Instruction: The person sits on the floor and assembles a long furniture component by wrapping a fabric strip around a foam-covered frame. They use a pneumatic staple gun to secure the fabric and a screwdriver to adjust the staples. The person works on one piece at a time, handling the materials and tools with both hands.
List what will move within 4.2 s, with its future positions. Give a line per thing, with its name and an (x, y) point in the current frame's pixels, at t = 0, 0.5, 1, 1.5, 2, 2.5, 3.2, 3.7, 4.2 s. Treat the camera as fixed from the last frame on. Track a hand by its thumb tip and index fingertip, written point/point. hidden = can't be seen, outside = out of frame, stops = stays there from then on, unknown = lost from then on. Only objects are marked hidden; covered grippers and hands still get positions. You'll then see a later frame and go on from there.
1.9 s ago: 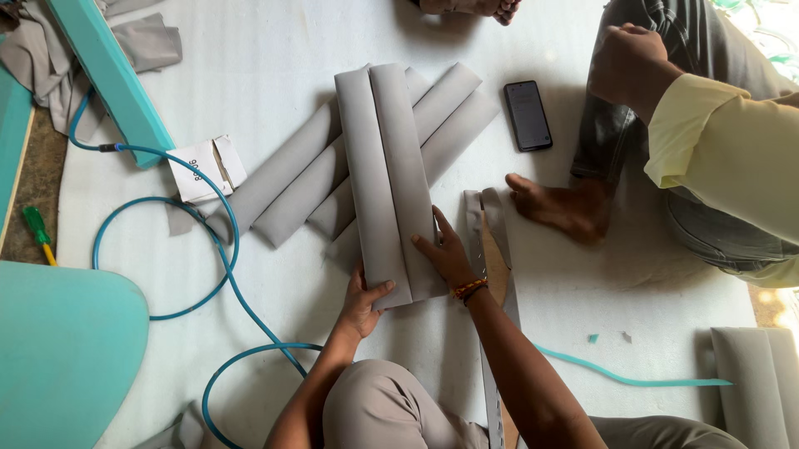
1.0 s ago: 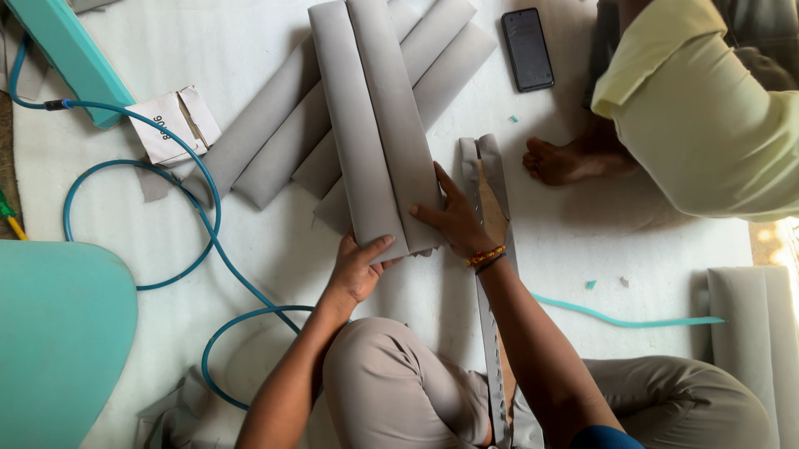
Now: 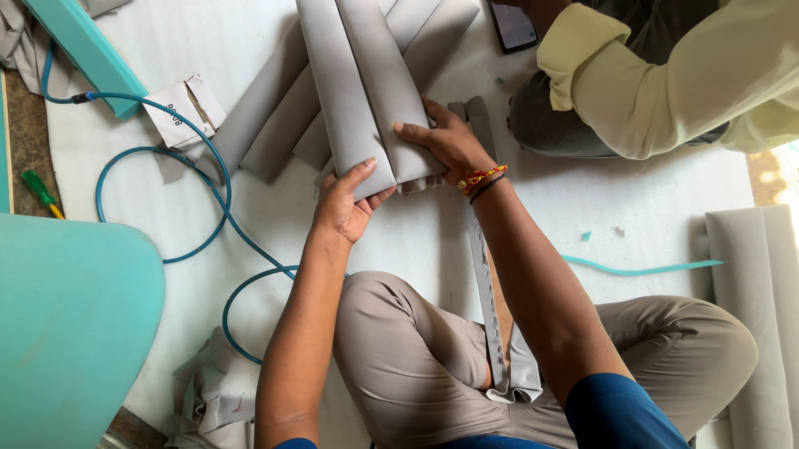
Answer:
grey padded panel: (340, 85) (332, 76) (313, 64) (318, 53) (311, 59) (322, 69) (331, 53) (344, 106) (345, 117)
grey padded panel: (388, 75) (384, 65) (367, 50) (376, 38) (371, 42) (375, 53) (387, 40) (389, 100) (390, 109)
left hand: (371, 160)/(370, 149) (373, 142)/(370, 133) (367, 187)/(353, 154) (365, 209)/(356, 164) (377, 210)/(361, 162) (380, 204)/(361, 159) (392, 203)/(374, 157) (388, 187)/(375, 163) (382, 189)/(375, 169)
right hand: (398, 125)/(419, 102) (403, 101)/(417, 89) (396, 141)/(407, 87) (396, 158)/(420, 89) (400, 161)/(423, 91) (404, 155)/(422, 97) (420, 154)/(435, 93) (418, 148)/(422, 124) (412, 152)/(419, 130)

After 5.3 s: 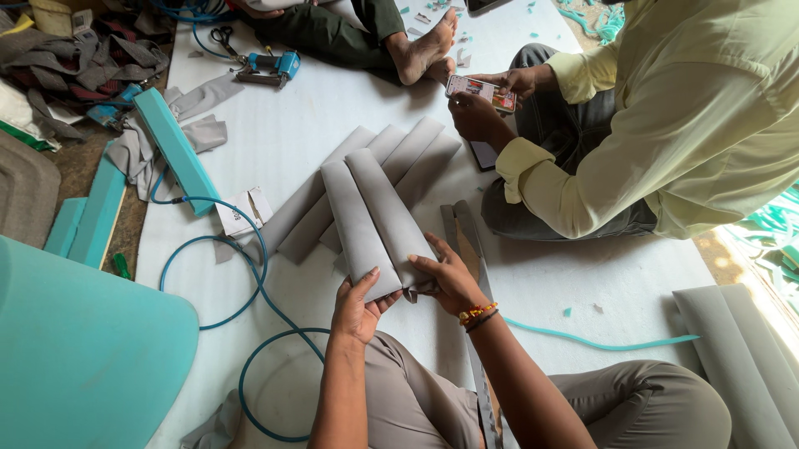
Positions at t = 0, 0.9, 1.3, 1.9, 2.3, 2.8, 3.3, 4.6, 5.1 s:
grey padded panel: (356, 226) (345, 227) (352, 222) (358, 223) (353, 219) (357, 165) (444, 175) (434, 304) (423, 317)
grey padded panel: (390, 217) (397, 233) (394, 234) (388, 224) stops
left hand: (374, 269)/(377, 262) (324, 268)/(356, 251) (356, 263)/(359, 255) (358, 264)/(360, 251) (357, 267)/(360, 253) (437, 302)/(395, 271) (442, 301)/(437, 283) (475, 375)/(419, 309) (446, 360)/(405, 302)
right hand: (413, 258)/(424, 237) (444, 293)/(439, 306) (429, 310)/(435, 304) (409, 300)/(411, 273) (367, 261)/(377, 245) (364, 210)/(367, 186) (448, 208)/(428, 176) (435, 209)/(409, 230) (426, 238)/(407, 248)

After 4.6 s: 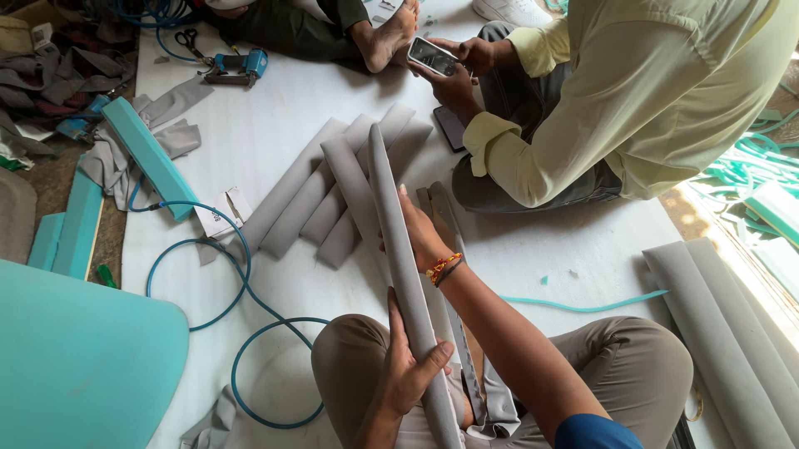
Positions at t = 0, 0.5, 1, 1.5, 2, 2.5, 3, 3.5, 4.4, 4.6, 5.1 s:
grey padded panel: (407, 281) (397, 290) (379, 293) (367, 292) (369, 284) (380, 287) (335, 289) (388, 282) (268, 170) (279, 186) (273, 189)
grey padded panel: (360, 206) (360, 206) (360, 206) (360, 206) (360, 206) (360, 206) (360, 206) (360, 206) (360, 198) (350, 193) (342, 176)
left hand: (446, 345)/(393, 287) (422, 334)/(379, 281) (422, 352)/(398, 287) (420, 332)/(371, 279) (413, 342)/(375, 298) (416, 374)/(422, 353) (354, 299)/(331, 239) (371, 289)/(306, 260) (302, 204)/(279, 200) (316, 220)/(278, 209) (335, 192)/(318, 198)
right hand: (403, 185)/(381, 210) (399, 216)/(384, 229) (396, 228)/(383, 230) (394, 235)/(380, 244) (402, 231)/(380, 257) (415, 236)/(389, 233) (399, 283)/(382, 247) (379, 289)/(380, 301) (373, 260)/(399, 252) (368, 237)/(388, 236) (380, 219)/(357, 235)

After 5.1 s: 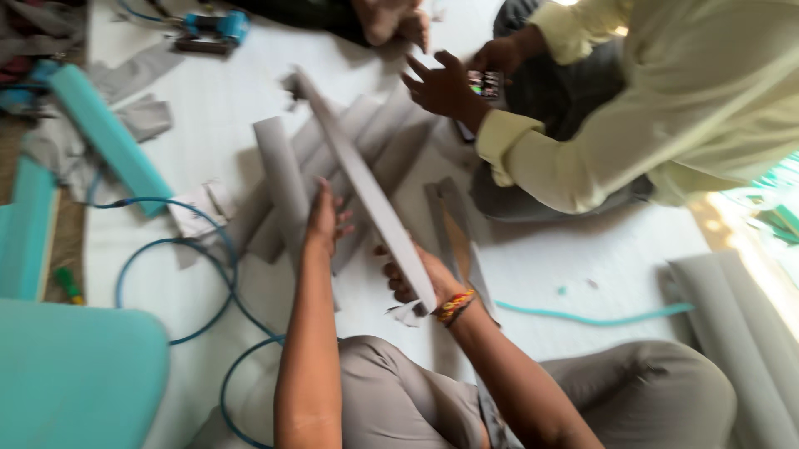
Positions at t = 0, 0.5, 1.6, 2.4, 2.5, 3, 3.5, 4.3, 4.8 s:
grey padded panel: (366, 190) (360, 254) (332, 294) (324, 332) (331, 321) (348, 325) (348, 342) (380, 328) (410, 330)
left hand: (339, 189)/(316, 191) (397, 211)/(363, 208) (169, 255)/(231, 219) (226, 247)/(250, 224) (223, 236)/(250, 199) (200, 248)/(246, 197) (195, 244)/(244, 225) (245, 236)/(261, 198) (265, 218)/(291, 195)
right hand: (404, 235)/(377, 254) (376, 321)/(384, 259) (444, 368)/(444, 328) (425, 406)/(429, 318) (428, 395)/(440, 313) (437, 375)/(456, 309) (437, 380)/(445, 343) (450, 372)/(455, 329) (461, 391)/(454, 342)

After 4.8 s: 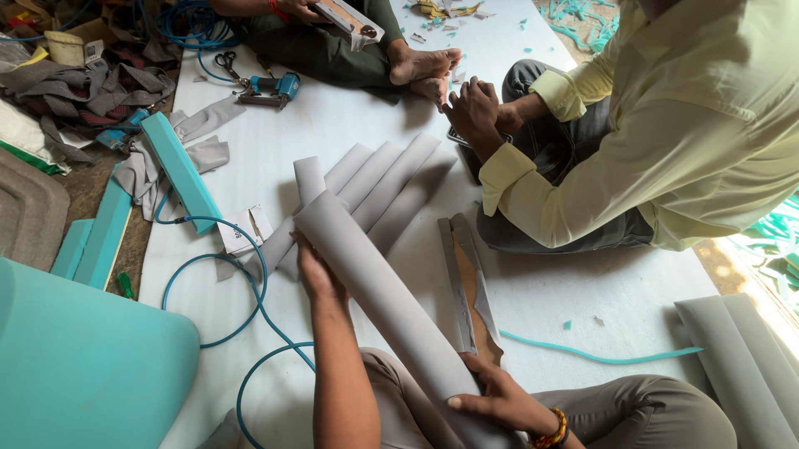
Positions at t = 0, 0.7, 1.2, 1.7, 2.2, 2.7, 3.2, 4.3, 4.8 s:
grey padded panel: (395, 314) (391, 314) (379, 319) (363, 320) (485, 223) (793, 348) (704, 352) (725, 383) (725, 383)
wooden board partly wrapped in grey fabric: (481, 331) (481, 331) (481, 331) (481, 331) (481, 331) (481, 331) (445, 314) (477, 382) (404, 369)
left hand: (292, 231)/(316, 215) (330, 223)/(369, 214) (308, 237)/(351, 221) (266, 249)/(313, 222) (287, 215)/(311, 207) (434, 281)/(416, 277) (433, 291)/(428, 294) (407, 294)/(406, 281) (377, 335)/(397, 325)
right hand: (453, 401)/(452, 359) (450, 367)/(451, 379) (445, 378)/(446, 384) (424, 439)/(436, 374) (555, 421)/(616, 373) (726, 431)/(796, 444) (667, 430)/(723, 428) (457, 252)/(425, 254) (407, 323)/(422, 285)

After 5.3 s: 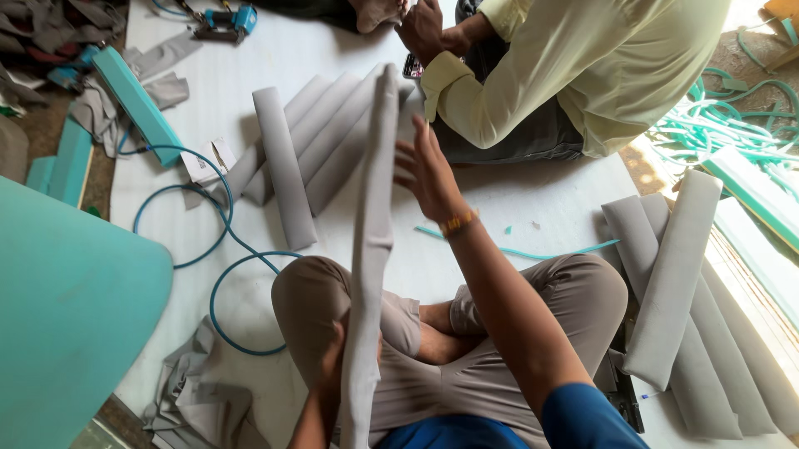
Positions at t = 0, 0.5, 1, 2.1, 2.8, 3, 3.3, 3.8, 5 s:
wooden board partly wrapped in grey fabric: (372, 249) (411, 278) (431, 208) (399, 148) (425, 176) (424, 186) (426, 181) (419, 186) (410, 206)
grey and red pneumatic staple gun: (618, 387) (618, 387) (618, 387) (618, 387) (618, 387) (618, 387) (618, 387) (608, 351) (492, 190)
left hand: (338, 323)/(376, 323) (377, 293)/(393, 242) (422, 216)/(395, 134) (363, 207)/(355, 150) (420, 224)/(426, 165) (424, 221)/(430, 162) (430, 213)/(438, 169) (433, 209)/(438, 170) (435, 208)/(443, 189)
right hand: (425, 130)/(414, 119) (417, 74)/(380, 116) (414, 98)/(395, 120) (570, 327)/(586, 321) (442, 173)/(454, 168) (445, 184)/(452, 179) (446, 180)/(451, 177) (561, 358)/(593, 355) (511, 225)/(517, 213)

